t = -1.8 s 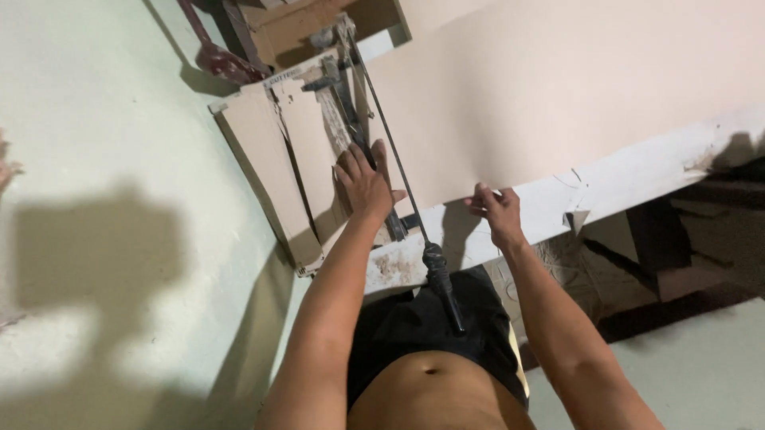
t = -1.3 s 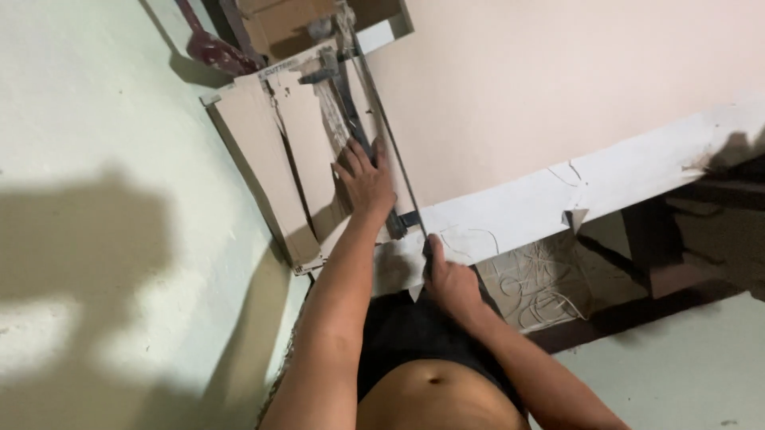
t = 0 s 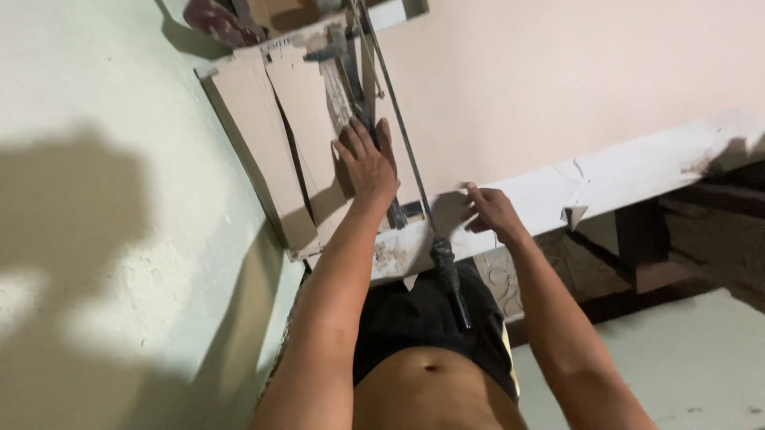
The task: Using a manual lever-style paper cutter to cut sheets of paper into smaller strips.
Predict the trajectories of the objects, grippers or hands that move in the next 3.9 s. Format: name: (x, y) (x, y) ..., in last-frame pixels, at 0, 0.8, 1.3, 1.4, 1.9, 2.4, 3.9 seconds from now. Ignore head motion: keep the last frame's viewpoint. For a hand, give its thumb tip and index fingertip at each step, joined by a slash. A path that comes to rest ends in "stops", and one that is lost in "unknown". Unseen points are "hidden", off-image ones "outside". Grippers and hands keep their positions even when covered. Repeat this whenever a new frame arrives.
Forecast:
large beige paper sheet: (562, 86) (586, 80) (587, 83) (591, 87) (579, 95) (580, 95) (581, 112)
beige paper strip: hidden (386, 113) (319, 168) (317, 153) hidden hidden hidden
left hand: (397, 184)/(380, 130) (397, 183)/(387, 130) (360, 221)/(361, 229) (344, 216)/(348, 217) (404, 187)/(381, 134) (399, 189)/(384, 126) (377, 192)/(380, 179)
right hand: (468, 184)/(466, 196) (427, 262)/(437, 230) (509, 171)/(507, 179) (509, 178)/(512, 187) (477, 187)/(477, 193) (427, 254)/(439, 229) (501, 207)/(505, 209)

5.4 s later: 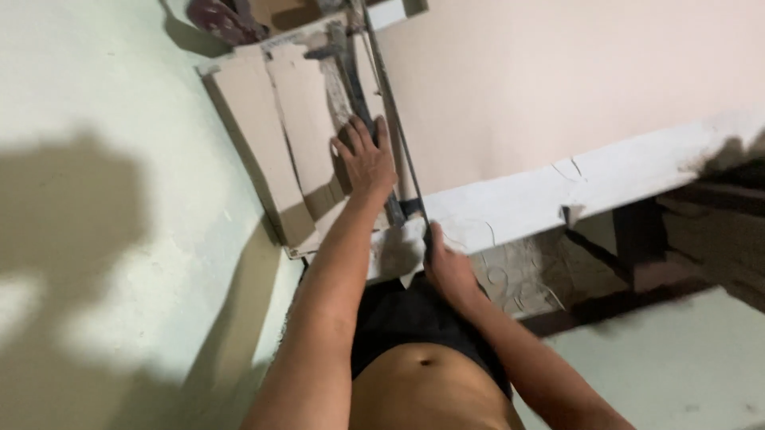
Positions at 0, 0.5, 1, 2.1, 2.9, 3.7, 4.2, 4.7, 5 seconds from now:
large beige paper sheet: (568, 81) (583, 76) (563, 93) (580, 77) (558, 90) (564, 88) (566, 82) (541, 90) (545, 77)
beige paper strip: (377, 107) (378, 133) (313, 142) hidden hidden hidden hidden hidden hidden
beige paper strip: hidden hidden hidden hidden hidden (378, 108) (333, 153) hidden hidden
left hand: (390, 183)/(378, 124) (401, 191)/(400, 185) (375, 187)/(379, 148) (395, 194)/(388, 202) (398, 180)/(377, 135) (392, 181)/(380, 124) (374, 215)/(372, 218) (399, 182)/(380, 127) (393, 184)/(377, 126)
right hand: (429, 262)/(436, 225) (465, 210)/(482, 199) (460, 189)/(465, 188) (476, 212)/(486, 210) (471, 184)/(475, 187) (426, 264)/(439, 229) (506, 163)/(512, 171) (472, 177)/(472, 183) (424, 248)/(445, 207)

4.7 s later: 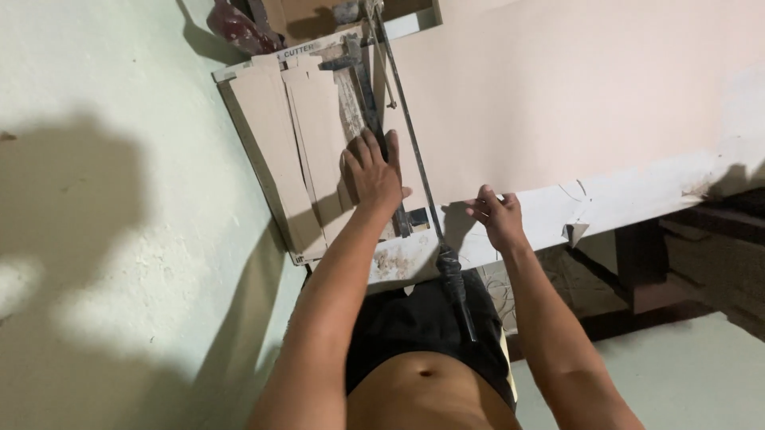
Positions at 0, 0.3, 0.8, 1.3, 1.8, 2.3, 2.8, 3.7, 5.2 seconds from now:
large beige paper sheet: (556, 105) (562, 93) (565, 101) (565, 97) (548, 118) (551, 108) (557, 104) (538, 112) (546, 110)
beige paper strip: hidden hidden (390, 120) (395, 141) (325, 147) hidden hidden hidden hidden
left hand: (409, 190)/(393, 134) (403, 191)/(390, 133) (404, 192)/(392, 133) (418, 190)/(416, 188) (371, 200)/(380, 179) (409, 198)/(392, 137) (414, 192)/(405, 148) (411, 191)/(394, 144) (355, 229)/(355, 231)
right hand: (482, 187)/(482, 193) (433, 258)/(455, 217) (427, 263)/(441, 237) (466, 248)/(470, 233) (491, 203)/(495, 206) (450, 242)/(462, 217) (435, 280)/(457, 240) (488, 201)/(492, 195) (544, 198)/(544, 200)

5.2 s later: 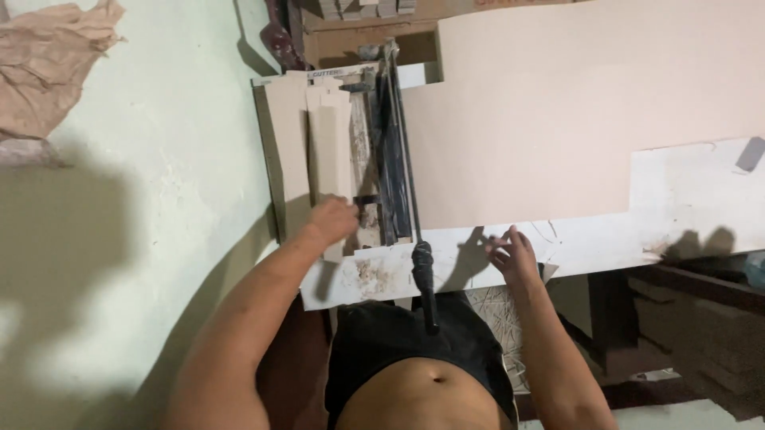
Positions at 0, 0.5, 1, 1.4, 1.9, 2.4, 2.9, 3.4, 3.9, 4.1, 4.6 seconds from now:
large beige paper sheet: (520, 152) (567, 164) (618, 178) (572, 152) (523, 168) (503, 145) (504, 141) (506, 140) (504, 159) (495, 147) (494, 146)
beige paper strip: hidden hidden hidden hidden hidden hidden hidden (397, 152) (327, 162) (326, 151) (326, 151)
left hand: (344, 227)/(343, 230) (358, 218)/(361, 209) (354, 315)/(348, 303) (360, 324)/(350, 313) (381, 230)/(379, 219) (404, 199)/(396, 161) (391, 209)/(389, 156) (398, 213)/(398, 192) (347, 208)/(360, 202) (395, 202)/(390, 158) (392, 210)/(390, 158)

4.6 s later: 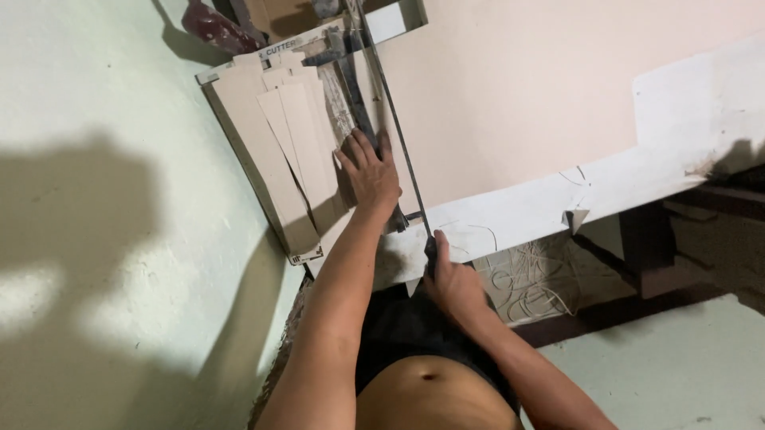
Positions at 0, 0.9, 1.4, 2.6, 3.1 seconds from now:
large beige paper sheet: (504, 102) (515, 115) (494, 105) (497, 109) (496, 101)
beige paper strip: (381, 119) (312, 158) (308, 148) hidden hidden
left hand: (395, 195)/(380, 136) (346, 212)/(358, 205) (404, 190)/(377, 138) (342, 209)/(352, 207) (404, 189)/(380, 130)
right hand: (428, 272)/(438, 235) (513, 188)/(519, 196) (472, 195)/(469, 205) (514, 182)/(520, 190) (484, 181)/(481, 186)

